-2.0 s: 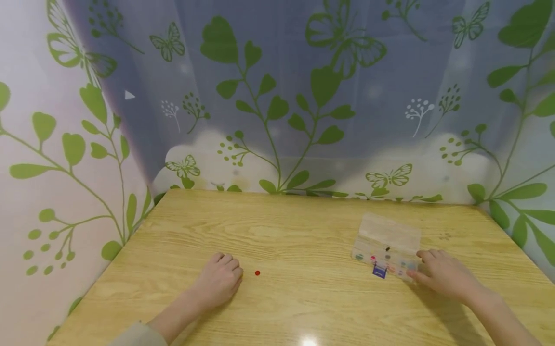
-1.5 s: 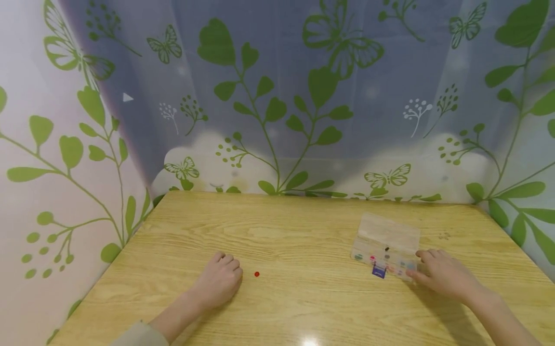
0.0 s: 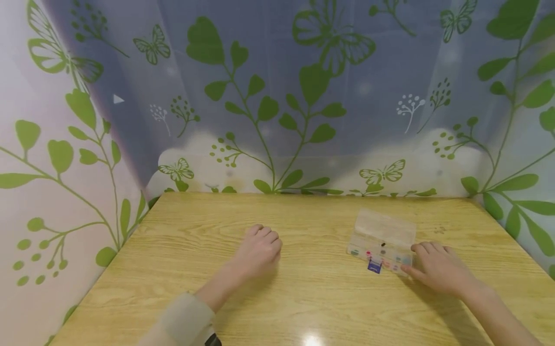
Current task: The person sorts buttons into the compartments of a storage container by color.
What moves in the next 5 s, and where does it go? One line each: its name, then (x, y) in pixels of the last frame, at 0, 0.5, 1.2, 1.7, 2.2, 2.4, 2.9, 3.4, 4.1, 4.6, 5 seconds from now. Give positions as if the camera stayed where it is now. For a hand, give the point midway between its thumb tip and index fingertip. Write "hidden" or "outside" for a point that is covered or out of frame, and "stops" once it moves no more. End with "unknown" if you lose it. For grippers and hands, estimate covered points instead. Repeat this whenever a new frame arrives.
left hand: (277, 243) (295, 238) (332, 233) (343, 232) (356, 233) (361, 235) (362, 239) (360, 238) (357, 237) (349, 239) (332, 244)

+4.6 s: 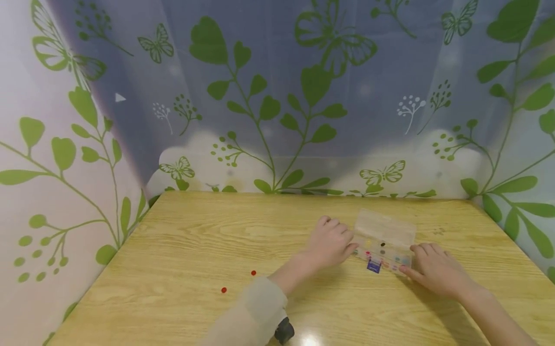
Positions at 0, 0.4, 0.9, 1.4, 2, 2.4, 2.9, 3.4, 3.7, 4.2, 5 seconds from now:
left hand: (349, 239) (332, 244) (315, 250) (270, 248) (247, 256) (251, 264) (252, 268) (254, 268) (254, 265) (256, 260) (272, 249)

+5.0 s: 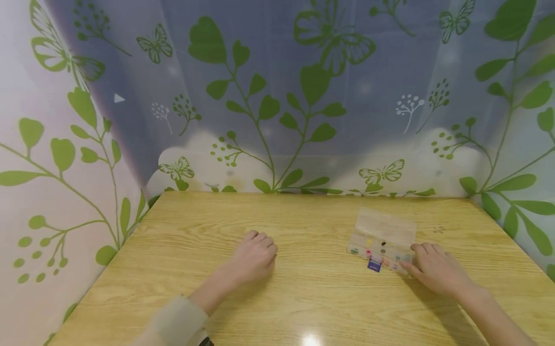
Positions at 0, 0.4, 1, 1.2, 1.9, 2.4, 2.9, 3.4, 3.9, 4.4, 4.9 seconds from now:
left hand: (272, 249) (283, 246) (301, 236) (308, 234) (323, 229) (335, 229) (343, 228) (352, 229) stops

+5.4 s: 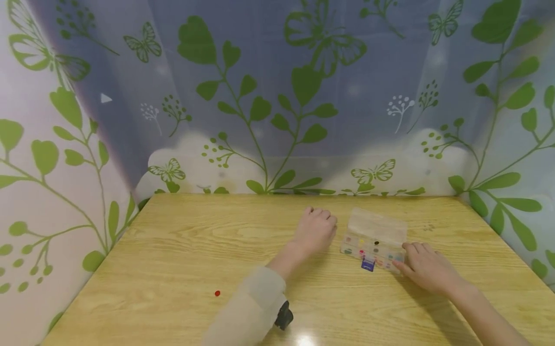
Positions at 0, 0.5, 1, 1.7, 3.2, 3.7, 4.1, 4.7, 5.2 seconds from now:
left hand: (331, 223) (312, 225) (299, 229) (271, 236) (226, 269) (224, 280) stops

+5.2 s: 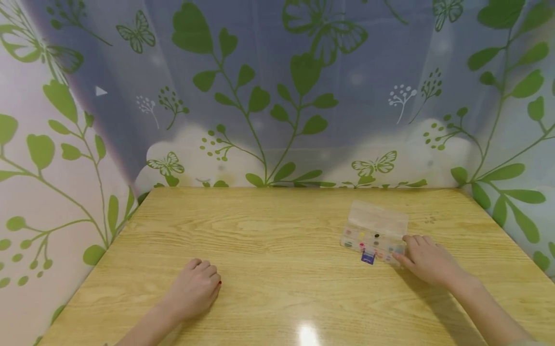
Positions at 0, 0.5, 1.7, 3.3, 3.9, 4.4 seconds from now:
left hand: (222, 278) (224, 275) (231, 261) (260, 235) (273, 229) (283, 224)

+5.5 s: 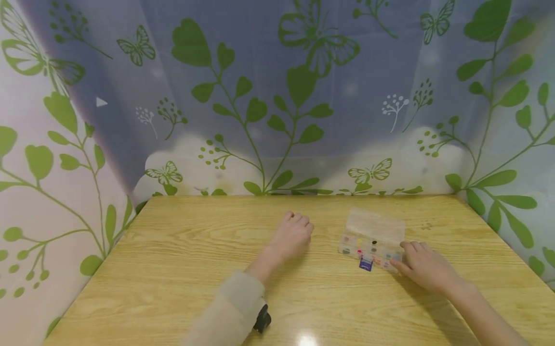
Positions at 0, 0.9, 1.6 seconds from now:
left hand: (305, 229) (329, 227) (343, 231)

